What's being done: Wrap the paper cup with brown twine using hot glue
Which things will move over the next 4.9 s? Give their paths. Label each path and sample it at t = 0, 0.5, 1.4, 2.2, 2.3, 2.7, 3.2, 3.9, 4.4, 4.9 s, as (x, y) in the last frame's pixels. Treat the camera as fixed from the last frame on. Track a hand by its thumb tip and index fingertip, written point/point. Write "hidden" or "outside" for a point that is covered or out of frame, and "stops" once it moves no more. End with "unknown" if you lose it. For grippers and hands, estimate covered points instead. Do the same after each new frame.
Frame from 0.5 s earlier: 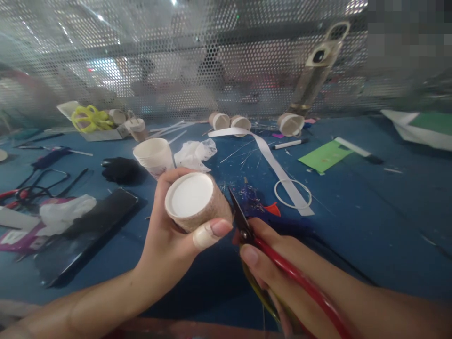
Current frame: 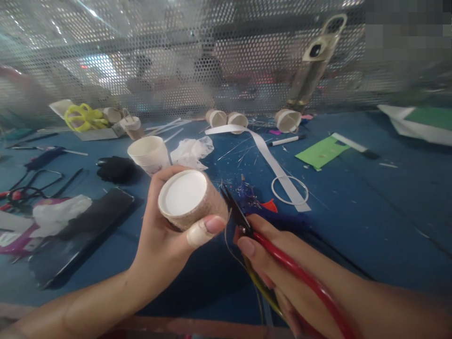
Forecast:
twine-wrapped paper cup: (192, 201) (200, 194) (203, 195) (211, 203) (210, 204) (212, 207) (200, 203) (207, 205) (213, 205) (214, 205)
blue hot glue gun: (266, 212) (266, 212) (300, 187) (322, 239) (326, 247) (325, 260) (317, 257) (325, 264) (331, 269) (336, 270)
red and yellow scissors: (263, 254) (277, 173) (278, 179) stops
left hand: (229, 207)/(190, 179) (192, 168)/(201, 167) (190, 170)/(206, 175) (198, 176)/(210, 179) (198, 177)/(208, 178) (202, 176)/(207, 177) (194, 174)/(199, 176) (200, 177)/(206, 178) (209, 179)/(209, 176) (208, 179)/(209, 177)
right hand: (238, 247)/(228, 238) (273, 172)/(272, 164) (280, 199)/(284, 194) unknown

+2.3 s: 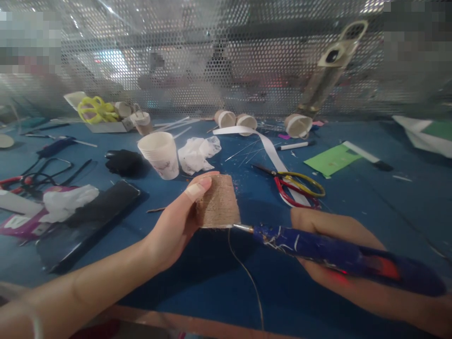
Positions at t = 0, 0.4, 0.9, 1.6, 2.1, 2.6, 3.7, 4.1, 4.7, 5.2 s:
twine-wrapped paper cup: (220, 202) (221, 206) (210, 201) (217, 203) (224, 204) (225, 203) (218, 202) (222, 203) (226, 209) (235, 212)
blue hot glue gun: (343, 256) (344, 269) (333, 265) (343, 272) (348, 278) (353, 280) (269, 200) stops
left hand: (211, 174)/(218, 177) (215, 174)/(217, 176) (208, 171)/(210, 174) (214, 174)/(216, 176) (223, 177)/(219, 175) (221, 176)/(220, 175) (217, 177)/(213, 173) (219, 176)/(218, 176) (221, 182)/(231, 189) (226, 180)/(235, 189)
right hand: (293, 248)/(318, 258) (297, 254)/(325, 270) (291, 246)/(316, 260) (299, 250)/(327, 263) (304, 255)/(331, 268) (306, 257)/(332, 266) (277, 224)/(275, 225) (265, 244)/(240, 243) (276, 237)/(248, 235) (269, 209)/(268, 216)

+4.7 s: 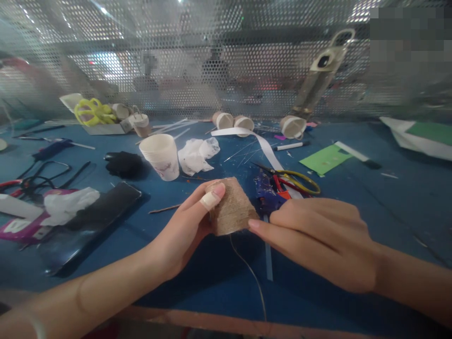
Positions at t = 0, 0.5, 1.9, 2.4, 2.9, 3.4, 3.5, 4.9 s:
twine-wrapped paper cup: (231, 207) (240, 209) (253, 203) (245, 200) (243, 208) (231, 202) (232, 204) (252, 214)
red and yellow scissors: (288, 181) (288, 181) (288, 181) (288, 181) (288, 181) (293, 179) (293, 179) (301, 218)
left hand: (225, 181)/(234, 188) (230, 180)/(238, 188) (250, 235)/(246, 200) (252, 218)/(234, 182) (251, 237)/(243, 188) (252, 235)/(239, 192) (257, 234)/(241, 194) (262, 225)/(265, 197)
right hand: (277, 231)/(252, 230) (271, 205)/(270, 212) (286, 206)/(279, 216) (263, 222)/(284, 235) (280, 197)/(268, 202) unknown

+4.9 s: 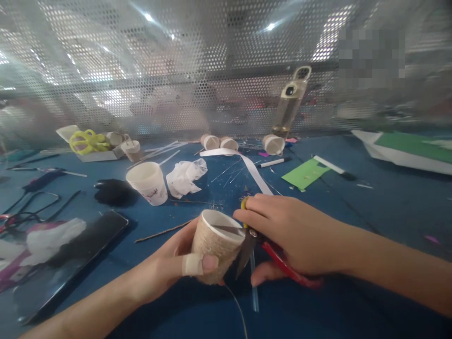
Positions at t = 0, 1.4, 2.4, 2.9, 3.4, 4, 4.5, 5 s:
twine-wrapped paper cup: (217, 246) (222, 246) (219, 239) (219, 240) (219, 239) (217, 230) (220, 238) (224, 241)
red and yellow scissors: (265, 245) (282, 253) (279, 250) (279, 253) (281, 254) (284, 258) (273, 249) (281, 254)
left hand: (219, 259)/(233, 226) (219, 253)/(236, 233) (217, 241)/(232, 224) (226, 246)/(232, 221) (222, 244)/(231, 219) (235, 245)/(223, 216) (238, 253)/(228, 221) (237, 257)/(229, 219)
right hand: (243, 282)/(238, 227) (263, 296)/(257, 233) (258, 296)/(260, 237) (254, 296)/(266, 241) (261, 304)/(265, 240) (262, 302)/(264, 240) (251, 287)/(253, 227) (259, 298)/(267, 237)

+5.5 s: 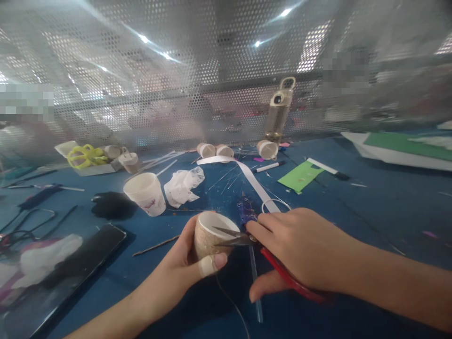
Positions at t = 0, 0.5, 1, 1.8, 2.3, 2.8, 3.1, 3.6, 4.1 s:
red and yellow scissors: (268, 252) (269, 253) (269, 254) (265, 257) (263, 259) (265, 264) (262, 257) (262, 261) (264, 262)
left hand: (230, 249)/(219, 218) (233, 249)/(220, 217) (230, 252)/(218, 215) (234, 254)/(220, 217) (234, 253)/(216, 218) (238, 257)/(218, 218) stops
right hand: (244, 301)/(261, 238) (245, 299)/(265, 242) (245, 301)/(266, 244) (236, 300)/(264, 248) (232, 292)/(262, 247) (235, 303)/(261, 250) (236, 300)/(250, 238) (234, 317)/(258, 249) (235, 316)/(262, 254)

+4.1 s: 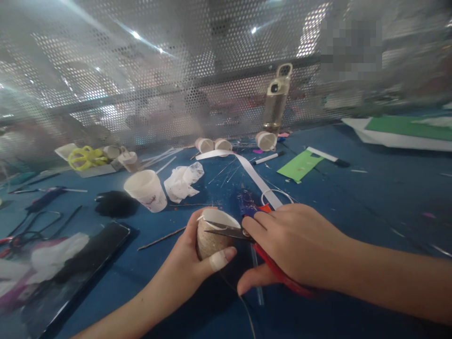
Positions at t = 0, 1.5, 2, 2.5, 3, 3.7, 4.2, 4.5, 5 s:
twine-wrapped paper cup: (218, 234) (220, 237) (215, 232) (209, 227) (198, 226) (202, 226) (217, 239) (217, 243) (224, 244)
red and yellow scissors: (261, 247) (259, 250) (267, 219) (268, 214) (266, 220) (265, 227) (262, 238) (262, 238) (261, 233)
left hand: (237, 246)/(218, 215) (237, 247)/(218, 212) (238, 247)/(212, 209) (229, 237)/(216, 214) (196, 228)/(215, 209) (226, 245)/(203, 203) (228, 258)/(210, 210) (230, 261)/(210, 218) (235, 262)/(217, 220)
right hand: (233, 296)/(260, 240) (225, 277)/(257, 240) (229, 226)/(247, 212) (240, 211)/(246, 213) (242, 218)/(244, 216) (246, 216)/(253, 220) (251, 226)/(254, 223) (252, 225)/(257, 222) (264, 215)/(260, 222)

